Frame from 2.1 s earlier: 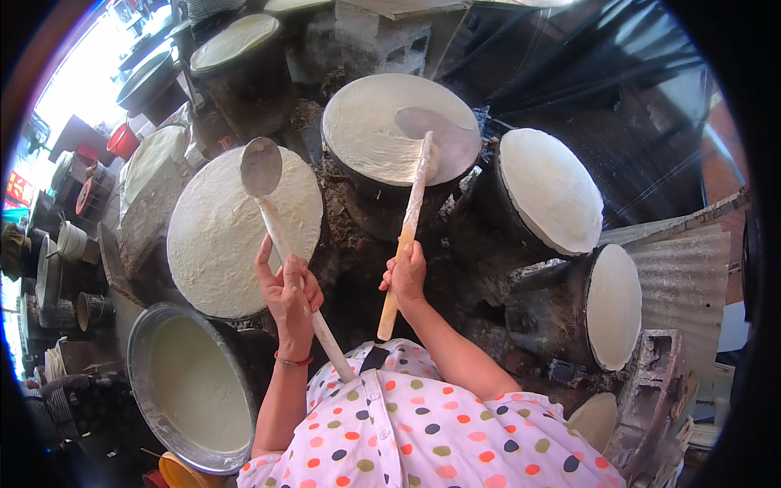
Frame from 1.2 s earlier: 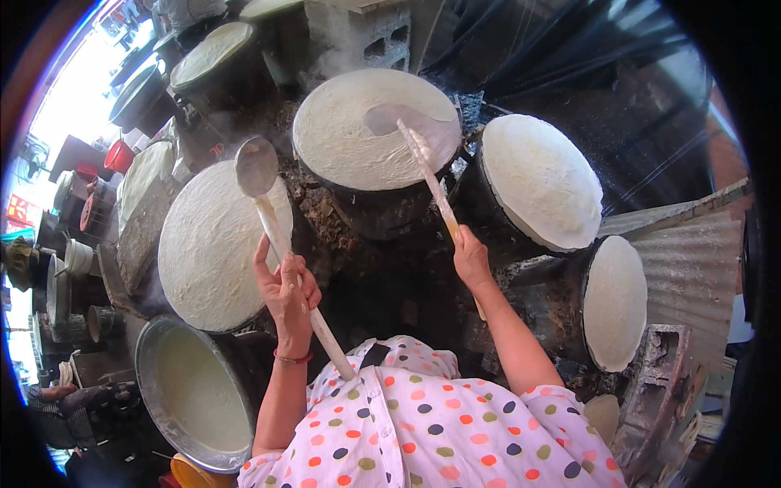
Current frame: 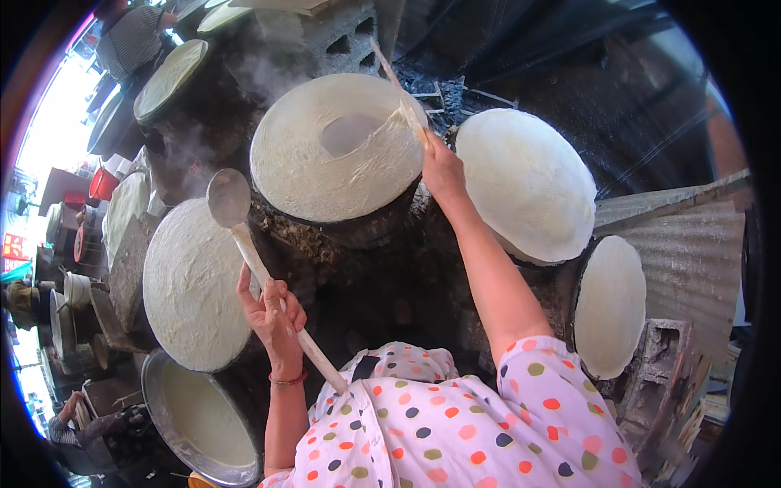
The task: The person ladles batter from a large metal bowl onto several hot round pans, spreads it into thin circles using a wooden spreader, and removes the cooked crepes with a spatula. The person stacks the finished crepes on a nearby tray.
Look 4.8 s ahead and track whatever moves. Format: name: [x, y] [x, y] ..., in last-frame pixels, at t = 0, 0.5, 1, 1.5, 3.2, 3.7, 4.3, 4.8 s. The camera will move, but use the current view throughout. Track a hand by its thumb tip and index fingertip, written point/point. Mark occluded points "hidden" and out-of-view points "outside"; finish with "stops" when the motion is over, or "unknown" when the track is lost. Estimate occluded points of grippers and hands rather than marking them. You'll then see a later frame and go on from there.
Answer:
metal ladle with white handle: [271, 287] [275, 276] [263, 285] [287, 249] [300, 251] [331, 256] [379, 245] [489, 327]
long flat wooden spreader: [417, 127] [440, 196] [437, 196] [414, 168] [320, 278] [500, 227] [688, 200] outside
thin round crepe: [526, 185] [526, 185] [526, 185] [526, 185] [526, 185] [538, 188] [623, 162] outside
left hand: [269, 279]/[251, 260] [277, 269]/[259, 248] [264, 280]/[248, 260] [284, 226]/[267, 208] [292, 194]/[296, 212] [320, 200]/[327, 217] [382, 196]/[380, 216] [529, 298]/[514, 311]
right hand: [431, 147]/[430, 138] [432, 203]/[435, 188] [429, 203]/[431, 188] [412, 171]/[411, 162] [356, 305]/[354, 282] [519, 245]/[521, 241] [671, 216]/[670, 225] outside

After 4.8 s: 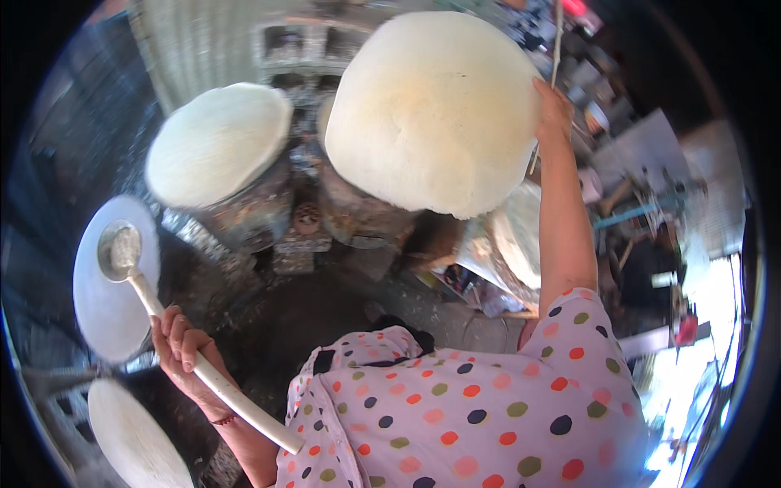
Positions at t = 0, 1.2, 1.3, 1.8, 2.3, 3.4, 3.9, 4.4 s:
metal ladle with white handle: [181, 348] [283, 466] [275, 471] outside outside [346, 393] [326, 398] [368, 375]
long flat wooden spreader: [553, 83] [526, 161] [490, 120] [233, 111] outside [613, 292] [594, 286] [557, 176]
thin round crepe: [433, 112] [579, 250] [579, 250] [579, 250] [579, 250] hidden hidden hidden
thin round crepe: [372, 136] [372, 136] [372, 136] [372, 136] [446, 128] [541, 251] [531, 249] [575, 251]
left hand: [152, 320]/[162, 333] [198, 421]/[232, 440] [196, 437]/[220, 440] outside [178, 481]/[196, 483] [305, 319]/[321, 363] [280, 324]/[302, 368] [317, 315]/[337, 350]
right hand: [534, 79]/[533, 82] [546, 210]/[546, 195] [526, 156]/[520, 143] [285, 91]/[255, 97] [456, 16]/[443, 12] [588, 303]/[586, 293] [577, 296]/[574, 292] [539, 252]/[535, 236]

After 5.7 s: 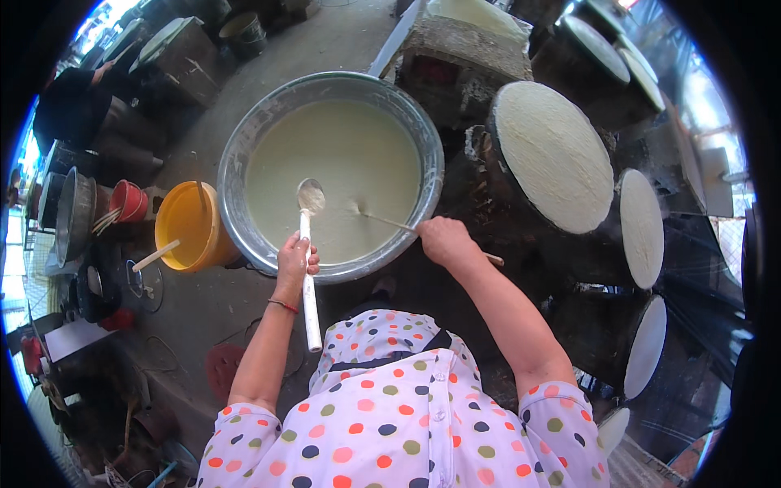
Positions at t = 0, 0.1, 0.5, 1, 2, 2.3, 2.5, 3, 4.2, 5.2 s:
metal ladle with white handle: [307, 266] [309, 270] [348, 263] [293, 189] [517, 193] [652, 332] [658, 380] [624, 372] [658, 339] [651, 333]
long flat wooden spreader: [421, 232] [402, 233] [392, 248] [386, 179] [561, 233] [594, 361] [595, 413] [610, 402] [629, 365] [629, 364]
left hand: [306, 238]/[307, 232] [308, 244]/[307, 234] [345, 244]/[346, 243] [274, 153]/[295, 158] [539, 147]/[544, 161] [665, 322]/[668, 336] [670, 379]/[671, 385] [630, 380]/[636, 375] [660, 344]/[663, 336] [655, 336]/[656, 327]
right hand: [432, 238]/[424, 235] [421, 249]/[413, 245] [414, 256]/[411, 260] [409, 194]/[389, 186] [550, 277]/[569, 263] [557, 396]/[575, 395] [568, 420]/[577, 422] [593, 407]/[598, 409] [626, 364]/[627, 367] [625, 372]/[622, 371]

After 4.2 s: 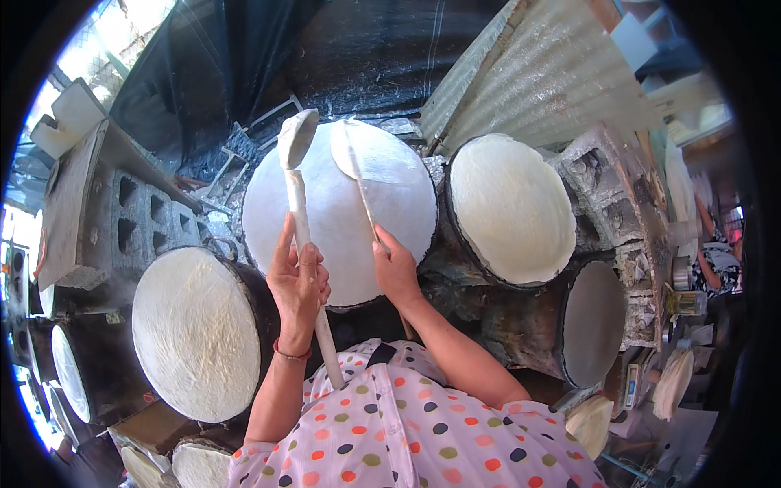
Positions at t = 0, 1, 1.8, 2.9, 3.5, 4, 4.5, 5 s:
metal ladle with white handle: [306, 250] [303, 268] [273, 294] [300, 359] [319, 357] [308, 365] [251, 440] [257, 447]
long flat wooden spreader: [372, 226] [369, 209] [362, 187] [356, 214] [346, 219] [392, 262] [283, 308] [358, 330]
left hand: [312, 246]/[292, 217] [304, 258]/[286, 236] [267, 283]/[248, 268] [295, 349]/[266, 344] [316, 350]/[285, 344] [303, 358]/[272, 345] [250, 439]/[226, 425] [254, 448]/[232, 428]
right hand: [373, 247]/[377, 225] [386, 229]/[384, 218] [383, 199]/[376, 186] [395, 208]/[380, 200] [374, 219]/[357, 215] [436, 270]/[419, 257] [282, 310]/[280, 299] [354, 343]/[344, 340]

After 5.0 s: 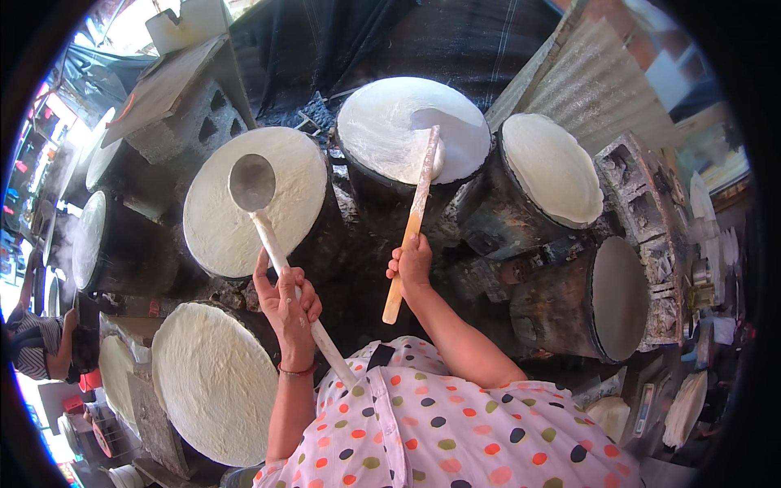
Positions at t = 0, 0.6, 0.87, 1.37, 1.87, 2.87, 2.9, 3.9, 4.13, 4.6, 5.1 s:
metal ladle with white handle: [286, 276] [317, 259] [336, 249] [354, 238] [364, 230] [368, 225] [366, 225] [406, 176] [431, 201] [438, 178] [403, 199]
long flat wooden spreader: [414, 223] [455, 219] [427, 221] [468, 212] [490, 194] [455, 180] [449, 180] [472, 186] [442, 210] [427, 216] [539, 194]
left hand: [285, 268]/[269, 249] [319, 250]/[301, 231] [336, 238]/[319, 219] [359, 227]/[340, 210] [370, 220]/[349, 205] [370, 213]/[351, 198] [370, 213]/[351, 198] [411, 154]/[388, 141] [430, 174]/[407, 165] [422, 128]/[426, 141] [393, 156]/[397, 167]
right hand: [408, 234]/[398, 233] [458, 229]/[448, 235] [449, 247]/[450, 250] [486, 236]/[486, 238] [501, 217]/[501, 222] [458, 192]/[458, 181] [450, 194]/[450, 183] [491, 209]/[485, 197] [451, 223]/[447, 212] [434, 234]/[430, 217] [595, 227]/[595, 220]

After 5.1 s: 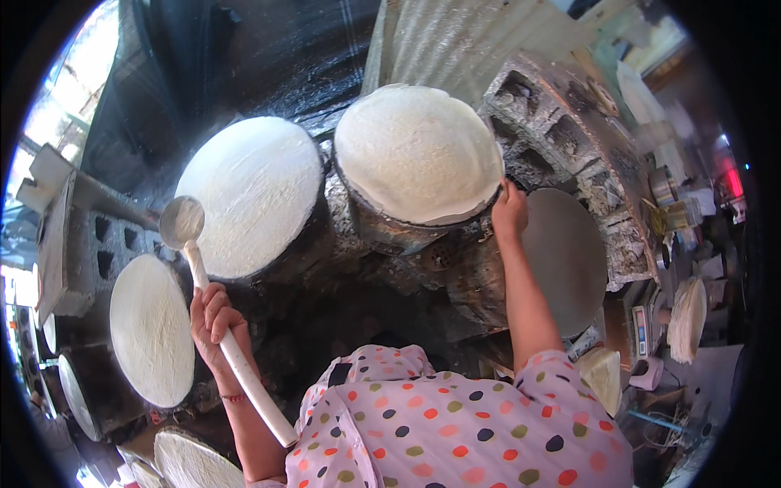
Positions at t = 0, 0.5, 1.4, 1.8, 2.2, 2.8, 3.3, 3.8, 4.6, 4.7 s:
metal ladle with white handle: [220, 327] [225, 317] [401, 302] [514, 339] [527, 354] [536, 334] [542, 322] [512, 384] outside outside
long flat wooden spreader: [407, 194] [496, 133] [667, 386] [618, 388] [564, 386] [569, 363] [593, 380] [623, 374] outside outside
thin round crepe: [419, 154] [418, 155] [576, 407] [647, 422] [590, 406] [583, 400] [583, 400] [583, 400] hidden hidden
left hand: [191, 291]/[199, 301] [201, 283]/[208, 293] [405, 263]/[402, 283] [525, 305]/[522, 320] [546, 317]/[540, 333] [534, 323]/[532, 337] [539, 314]/[538, 328] [514, 354]/[512, 368] outside outside
right hand: [503, 192]/[503, 182] [496, 163]/[501, 166] [632, 414]/[629, 417] [669, 423]/[669, 423] [562, 413]/[565, 412] [563, 389]/[564, 387] [573, 395]/[563, 393] [612, 376]/[610, 365] outside outside

